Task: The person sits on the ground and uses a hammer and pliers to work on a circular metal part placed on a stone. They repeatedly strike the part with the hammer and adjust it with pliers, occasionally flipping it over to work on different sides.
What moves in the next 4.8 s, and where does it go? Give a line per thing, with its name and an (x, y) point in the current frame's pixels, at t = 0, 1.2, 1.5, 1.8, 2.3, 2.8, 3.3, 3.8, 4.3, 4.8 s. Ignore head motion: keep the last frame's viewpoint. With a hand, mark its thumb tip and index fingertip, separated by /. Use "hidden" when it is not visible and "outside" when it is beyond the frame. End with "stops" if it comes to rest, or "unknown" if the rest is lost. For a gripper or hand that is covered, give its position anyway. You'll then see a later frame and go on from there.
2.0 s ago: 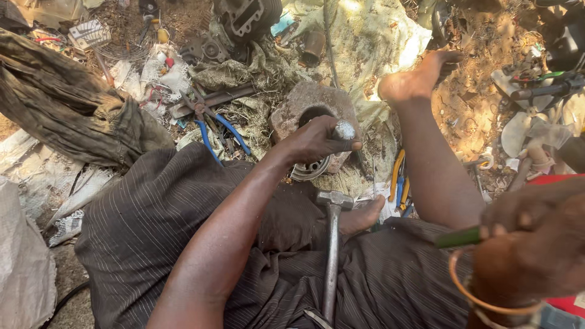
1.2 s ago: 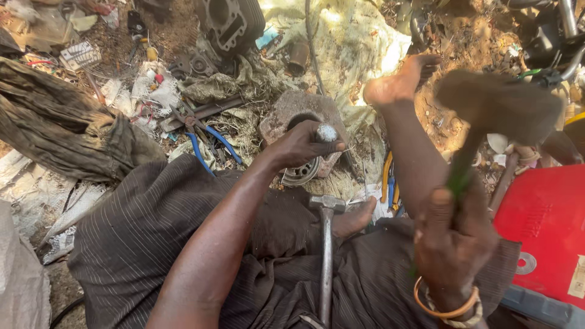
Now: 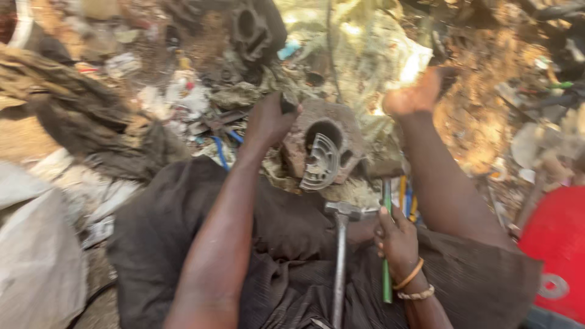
green-handled hammer: (387, 206) (380, 213) (367, 205) (364, 221) (359, 211) stops
steel chisel: (285, 106) (233, 139) (233, 139) (233, 139) (233, 139) (233, 139) (233, 139) (233, 139) (233, 139) (213, 110)
broken half-round metal piece: (320, 163) (320, 163) (320, 163) (332, 151) (329, 146) (320, 177) hidden hidden hidden hidden
left hand: (301, 110)/(288, 107) outside (78, 172)/(37, 155) (326, 180)/(320, 141) (324, 151)/(321, 143) (216, 117)/(199, 88) (50, 99)/(58, 86) (183, 101)/(184, 95) (176, 81)/(172, 83) (231, 139)/(226, 117)
right hand: (386, 208)/(381, 200) (401, 75)/(407, 73) (355, 189)/(362, 185) (357, 202)/(362, 193) (367, 180)/(359, 172) (331, 158)/(323, 153) (109, 134)/(111, 100) (374, 204)/(379, 192) (357, 238)/(353, 216) (358, 237)/(359, 219)

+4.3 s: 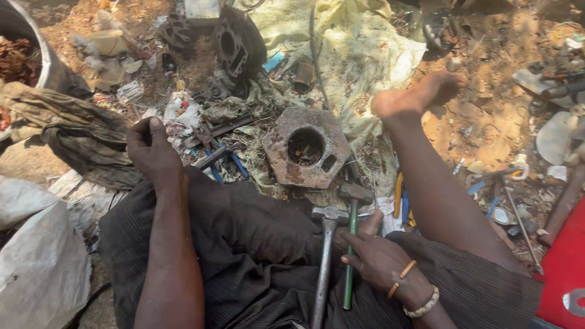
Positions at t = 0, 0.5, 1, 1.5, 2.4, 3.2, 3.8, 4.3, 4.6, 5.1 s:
steel chisel: (211, 158) (200, 138) (190, 121) (182, 128) stops
round brake plate with cable: (436, 33) (436, 33) (436, 33) (436, 33) (436, 33) (436, 33) (436, 33) (436, 33) (436, 33) (465, 6)
left hand: (161, 118)/(159, 119) (227, 163)/(222, 143) (199, 132)/(177, 117) (257, 170)/(254, 169) (264, 166)/(265, 162) (254, 178)/(260, 173) (259, 182)/(265, 174) (263, 179)/(260, 166) (261, 184)/(260, 168) (256, 188)/(254, 176)
right hand: (344, 261)/(341, 237) (345, 260)/(347, 241) (359, 251)/(361, 232) (438, 201)/(449, 188) (378, 208)/(381, 201) (373, 227)/(370, 210) (372, 226)/(373, 213) (372, 223)/(370, 204) (436, 107)/(445, 88) (459, 32)/(471, 12)

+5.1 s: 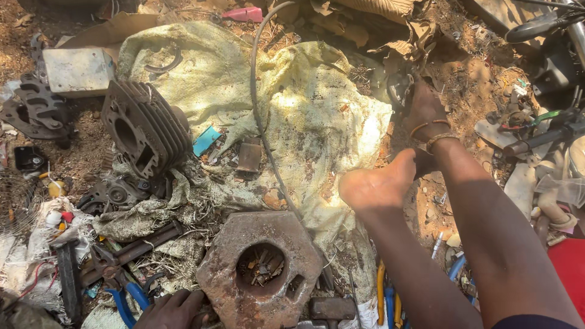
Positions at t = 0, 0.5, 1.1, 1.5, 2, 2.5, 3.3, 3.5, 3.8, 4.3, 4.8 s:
round brake plate with cable: (400, 91) (417, 103) (280, 274) (272, 274) (274, 278) (270, 267) (261, 277) (262, 305) (271, 303) (270, 281) (255, 290)
left hand: (205, 318)/(200, 295) (211, 303)/(208, 284) (197, 281)/(229, 261) (219, 274)/(226, 254) (243, 273)/(223, 254) (251, 275)/(241, 247) (253, 279)/(238, 242) outside/(251, 254) (272, 299)/(258, 250) (260, 278)/(235, 238) (237, 272)/(223, 248)
right hand: (400, 115)/(407, 97) (427, 135)/(441, 108) (333, 311)/(308, 277) (314, 303)/(290, 283) (327, 297)/(335, 264) (283, 320)/(300, 279) (287, 318)/(288, 305) (315, 325)/(312, 311) (337, 282)/(334, 273) (337, 272)/(336, 257) (287, 304)/(307, 258)

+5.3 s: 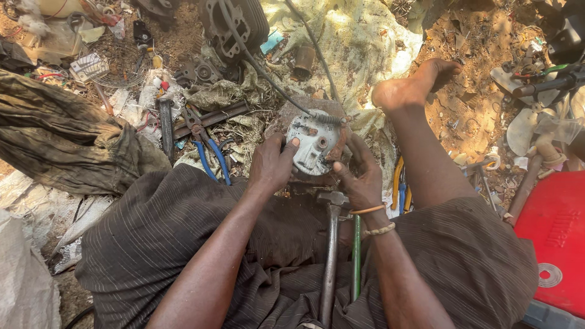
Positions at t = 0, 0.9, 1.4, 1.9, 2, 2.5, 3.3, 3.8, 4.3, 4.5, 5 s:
green-handled hammer: (356, 239) (356, 239) (356, 239) (378, 220) (382, 215) (373, 205) stops
steel-handled hammer: (331, 251) (331, 251) (331, 251) (331, 251) (331, 251) (331, 251) (355, 241) (351, 242) (350, 240) (353, 239) outside
steel chisel: (166, 128) (166, 128) (165, 93) (174, 93) (170, 86) (337, 106) (377, 124) (375, 125) (377, 126) (384, 131) (394, 144)
round brake plate with cable: (316, 143) (321, 139) (347, 126) stops
left hand: (294, 140)/(287, 150) (252, 113)/(245, 122) (180, 114)/(160, 110) (169, 91)/(161, 86) (164, 75)/(162, 71) (327, 106)/(324, 86) (370, 141)/(366, 117) (368, 143)/(366, 116) (369, 144)/(368, 126) (370, 144)/(368, 135) (377, 148)/(383, 145)
right hand: (332, 165)/(356, 132) (337, 160)/(349, 138) (329, 257)/(353, 221) (347, 223)/(367, 194) (355, 216)/(371, 192) (345, 221)/(357, 214) (339, 234)/(349, 206) (334, 230)/(344, 207) (332, 226)/(340, 207) (337, 212)/(334, 213) (564, 253)/outside

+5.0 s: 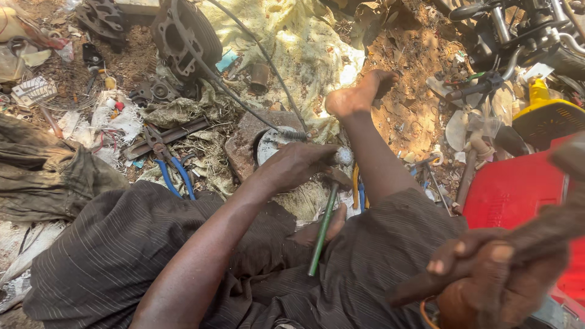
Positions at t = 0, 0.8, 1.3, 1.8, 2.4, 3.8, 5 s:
steel-handled hammer: (526, 239) (404, 203) hidden hidden hidden (525, 244) hidden
right hand: (485, 243)/(511, 219) (375, 163)/(376, 160) (389, 66)/(379, 75) (374, 69)/(367, 78) (374, 67)/(370, 77) (367, 79)/(361, 93) (360, 138)/(362, 149)

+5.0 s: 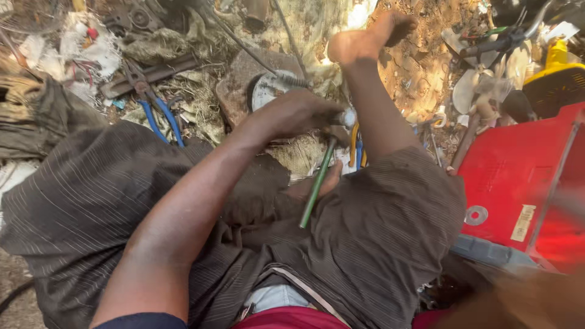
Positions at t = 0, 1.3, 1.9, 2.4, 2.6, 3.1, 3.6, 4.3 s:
steel-handled hammer: hidden (305, 223) (296, 220) (292, 215) stops
steel chisel: (345, 117) (309, 91) (260, 114) (218, 133) stops
round brake plate with cable: (273, 90) (273, 90) (273, 90) (300, 103) stops
left hand: (331, 126)/(341, 120) (308, 101)/(302, 92) (234, 135)/(237, 130) (286, 91)/(284, 79) (281, 88)/(278, 88) (204, 78)/(195, 79) (203, 141)/(201, 123) (206, 111)/(197, 110)
right hand: (363, 104)/(364, 116) (294, 221)/(298, 223) (296, 217)/(308, 206) (297, 133)/(312, 122) (296, 131)/(305, 126) (308, 142)/(315, 142) (314, 198)/(323, 190) (318, 203)/(323, 193)

